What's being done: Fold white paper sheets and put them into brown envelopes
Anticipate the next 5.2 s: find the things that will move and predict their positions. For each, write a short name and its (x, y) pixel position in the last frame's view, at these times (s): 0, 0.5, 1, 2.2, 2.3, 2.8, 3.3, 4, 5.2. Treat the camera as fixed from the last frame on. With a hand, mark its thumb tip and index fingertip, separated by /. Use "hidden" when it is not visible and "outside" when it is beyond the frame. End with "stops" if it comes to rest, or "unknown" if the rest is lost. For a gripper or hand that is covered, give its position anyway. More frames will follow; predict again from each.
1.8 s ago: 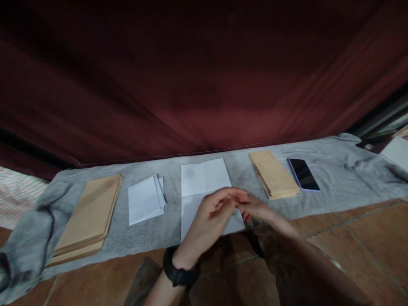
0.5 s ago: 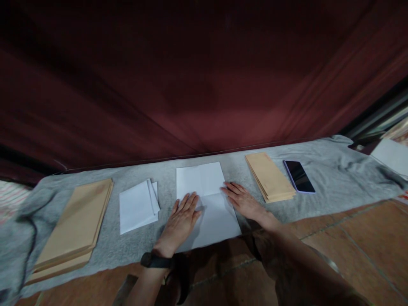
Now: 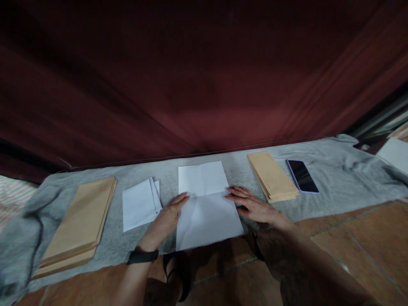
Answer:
white paper sheet: (207, 197) (206, 198) (207, 198) (202, 181) (202, 180) (201, 178) (202, 184) (203, 181) (210, 199)
left hand: (177, 211)/(190, 198) (175, 213)/(188, 200) (180, 216)/(188, 203) (182, 197)/(182, 203) (182, 197)/(181, 204) (182, 196)/(180, 204) (183, 201)/(180, 209) (180, 203)/(182, 203) (218, 224)/(220, 204)
right hand: (240, 209)/(225, 199) (236, 202)/(223, 197) (238, 200)/(225, 195) (229, 186)/(229, 191) (229, 186)/(229, 191) (228, 185)/(229, 190) (231, 188)/(231, 192) (230, 190)/(228, 189) (234, 214)/(221, 201)

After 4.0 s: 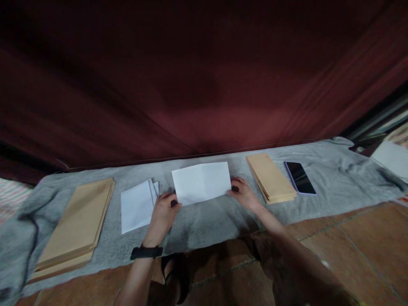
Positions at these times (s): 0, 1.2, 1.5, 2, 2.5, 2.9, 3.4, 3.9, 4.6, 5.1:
white paper sheet: (203, 183) (209, 201) (210, 204) (208, 204) (209, 205) (208, 200) (209, 205) (207, 195) (209, 204) (209, 189)
left hand: (180, 204)/(181, 204) (217, 225)/(219, 205) (203, 223)/(205, 203) (176, 216)/(189, 206) (181, 230)/(192, 214) (186, 229)/(193, 214) (181, 222)/(192, 214) (185, 214)/(189, 211) (182, 217)/(193, 213) (188, 208)/(190, 211)
right hand: (230, 191)/(228, 190) (234, 215)/(220, 202) (235, 213)/(221, 201) (234, 212)/(222, 202) (234, 210)/(222, 203) (234, 209)/(225, 202) (235, 202)/(228, 201) (233, 200)/(228, 198) (234, 203)/(228, 199) (233, 196)/(229, 197)

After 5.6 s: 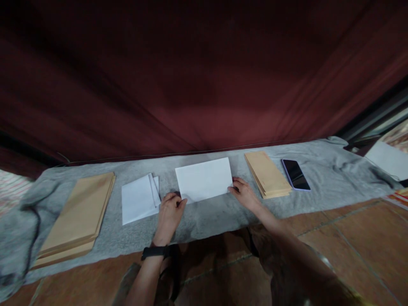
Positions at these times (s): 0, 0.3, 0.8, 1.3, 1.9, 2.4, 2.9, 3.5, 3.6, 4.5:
left hand: (185, 200)/(183, 206) (185, 200)/(183, 206) (184, 199)/(183, 205) (185, 199)/(183, 206) (185, 198)/(183, 206) (184, 197)/(182, 196) (215, 210)/(207, 191) (211, 214)/(201, 195) (211, 214)/(200, 195) (192, 206)/(185, 196)
right hand: (230, 188)/(231, 192) (229, 188)/(232, 191) (230, 189)/(233, 191) (230, 188)/(228, 179) (205, 206)/(201, 192) (205, 207)/(201, 193) (208, 206)/(201, 194) (211, 206)/(209, 190) (212, 206)/(210, 190) (223, 200)/(225, 184)

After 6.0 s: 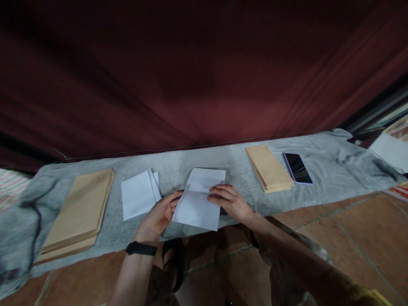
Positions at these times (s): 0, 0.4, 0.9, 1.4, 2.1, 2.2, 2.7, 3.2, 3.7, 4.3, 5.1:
white paper sheet: (201, 196) (205, 197) (208, 199) (209, 191) (209, 186) stops
left hand: (180, 193)/(184, 194) (187, 204)/(185, 198) (185, 208)/(193, 198) (191, 204)/(194, 201) (192, 200)/(191, 203) (193, 200)/(191, 203) (191, 200)/(191, 203) (191, 200)/(192, 203) (192, 200)/(192, 203) (192, 199)/(192, 203) (208, 202)/(210, 191)
right hand: (217, 203)/(207, 200) (226, 201)/(214, 197) (229, 203)/(218, 201) (228, 199)/(225, 196) (226, 194)/(228, 195) (226, 194)/(228, 195) (227, 195)/(229, 196) (228, 193)/(229, 196) (227, 193)/(229, 195) (228, 194)/(222, 184) (213, 213)/(207, 198)

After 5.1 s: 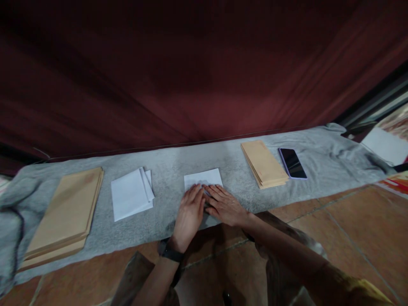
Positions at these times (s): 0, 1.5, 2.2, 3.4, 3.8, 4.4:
white paper sheet: (203, 181) (203, 185) (204, 185) (215, 182) stops
left hand: (203, 200)/(205, 189) (208, 215)/(196, 196) (193, 206)/(193, 197) unknown
right hand: (208, 210)/(202, 196) (218, 185)/(217, 172) (219, 182)/(216, 170) (228, 184)/(230, 183) (230, 181)/(230, 177) (229, 181)/(229, 178)

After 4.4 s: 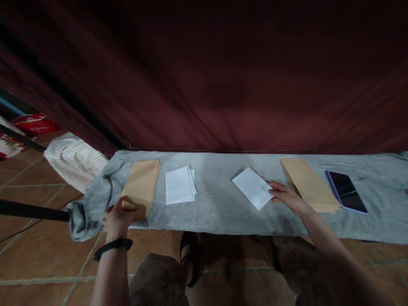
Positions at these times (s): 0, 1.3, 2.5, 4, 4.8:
white paper sheet: (253, 188) (270, 173) (274, 173) (270, 175) (269, 178)
brown envelope: (140, 184) (221, 171) (220, 171) (229, 199) (229, 199)
left hand: (139, 207)/(124, 199) (254, 213)/(246, 206) (222, 185)/(234, 163) (244, 210)/(239, 179) (245, 208)/(240, 180)
right hand: (268, 192)/(266, 189) (269, 187)/(269, 183) (276, 187)/(274, 184) (269, 191)/(266, 186) (265, 193)/(266, 193)

